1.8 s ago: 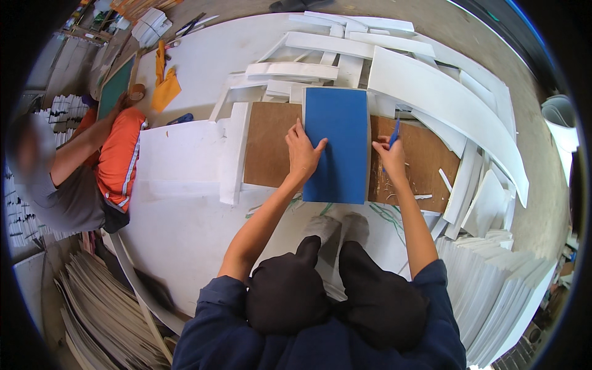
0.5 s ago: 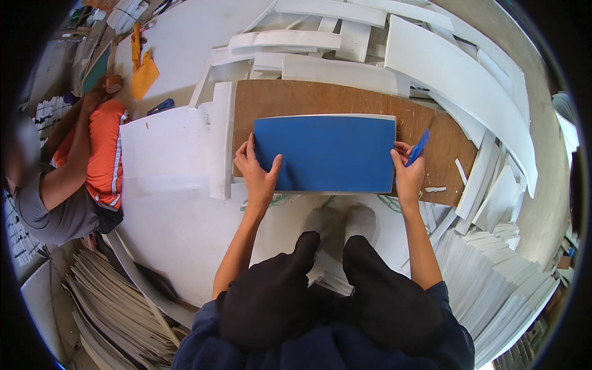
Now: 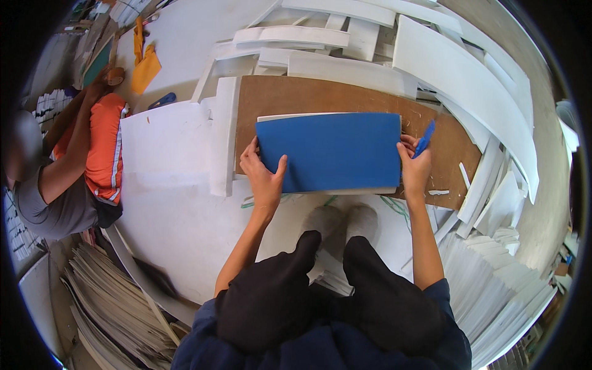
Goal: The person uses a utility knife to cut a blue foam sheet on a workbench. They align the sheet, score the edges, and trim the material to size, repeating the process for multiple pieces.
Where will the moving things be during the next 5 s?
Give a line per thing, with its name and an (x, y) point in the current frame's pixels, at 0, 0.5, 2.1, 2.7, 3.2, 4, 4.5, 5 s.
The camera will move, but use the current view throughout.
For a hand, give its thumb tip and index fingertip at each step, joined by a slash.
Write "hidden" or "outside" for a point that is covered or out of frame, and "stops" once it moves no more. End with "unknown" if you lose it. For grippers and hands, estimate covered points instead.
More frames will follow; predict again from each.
blue foam sheet with white backing board: (329, 152) (329, 152) (347, 129) (350, 131) (345, 128) stops
blue utility knife: (425, 140) (423, 141) (429, 116) (436, 126) (431, 153) (413, 118) (403, 175) (420, 127)
left hand: (285, 157)/(256, 138) (281, 148)/(253, 130) (290, 128)/(270, 111) (312, 114)/(295, 88) (399, 140)/(406, 111) stops
right hand: (401, 143)/(410, 146) (398, 145)/(409, 146) (404, 121)/(419, 120) (424, 121)/(422, 129) (431, 159)/(418, 174) (413, 128)/(416, 131) (401, 179)/(406, 179) (420, 141)/(424, 136)

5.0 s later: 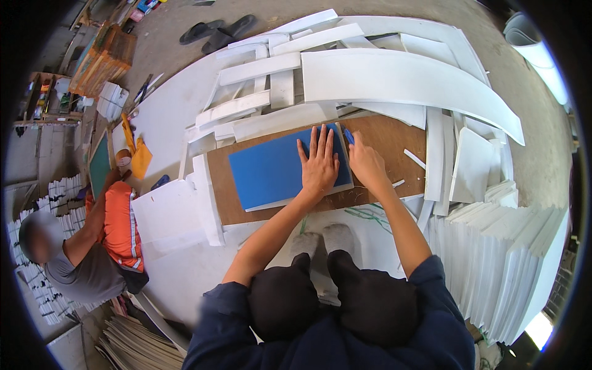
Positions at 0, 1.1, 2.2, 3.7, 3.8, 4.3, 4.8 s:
blue utility knife: (350, 138) (361, 172) (362, 197) (358, 199) (358, 196) (347, 129) (353, 166)
right hand: (353, 149)/(357, 143) (359, 175)/(366, 174) (361, 200)/(368, 198) (358, 204)/(364, 202) (360, 202)/(366, 200) (346, 132)/(354, 133) (349, 159)/(354, 158)

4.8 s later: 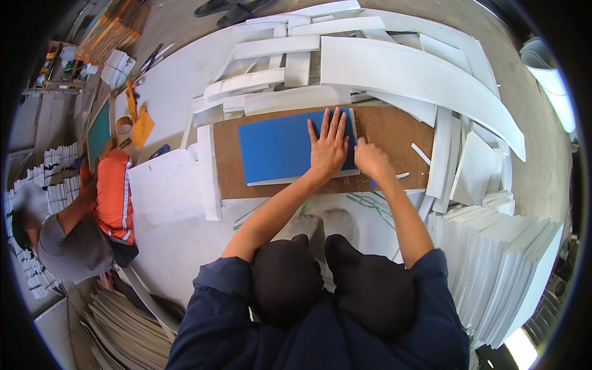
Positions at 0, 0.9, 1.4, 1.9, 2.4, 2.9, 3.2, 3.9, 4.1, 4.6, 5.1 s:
blue foam sheet with white backing board: (297, 145) (297, 145) (297, 154) (286, 153) (278, 138) (277, 137) (278, 138) (279, 137) (277, 138) (273, 134) (302, 137)
blue utility knife: (361, 153) (382, 162) (372, 120) (370, 118) (389, 146) (368, 140) (368, 141) (362, 133) (358, 132) (354, 143) (374, 109)
left hand: (346, 138)/(343, 115) (343, 139)/(325, 105) (345, 150)/(334, 114) (337, 159)/(332, 119) (337, 132)/(328, 103) (338, 134)/(331, 106) (338, 133)/(331, 105) (338, 133)/(332, 107) (337, 134)/(332, 109) (329, 119)/(309, 92) (272, 87)/(263, 91)
right hand: (357, 146)/(362, 146) (379, 165)/(383, 165) (355, 123)/(359, 112) (360, 125)/(354, 112) (384, 159)/(386, 149) (370, 158)/(377, 156) (368, 157)/(377, 157) (361, 148)/(369, 148) (358, 149)/(365, 147) (357, 155)/(362, 151) (366, 114)/(368, 120)

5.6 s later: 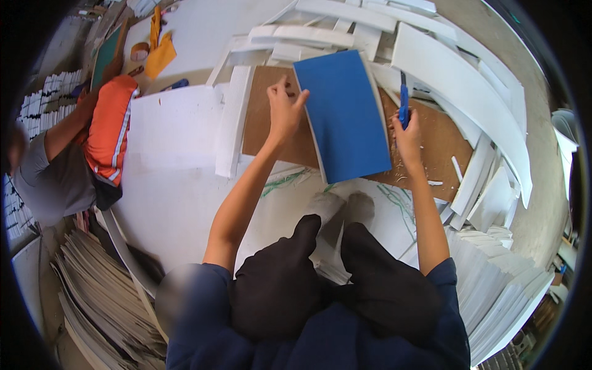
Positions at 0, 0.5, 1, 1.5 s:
blue utility knife: (404, 105) (390, 103) stops
left hand: (306, 92)/(279, 78) (326, 134)/(304, 108) (329, 133)/(303, 105) (332, 137)/(304, 108)
right hand: (393, 115)/(397, 112) (380, 115)/(389, 107) stops

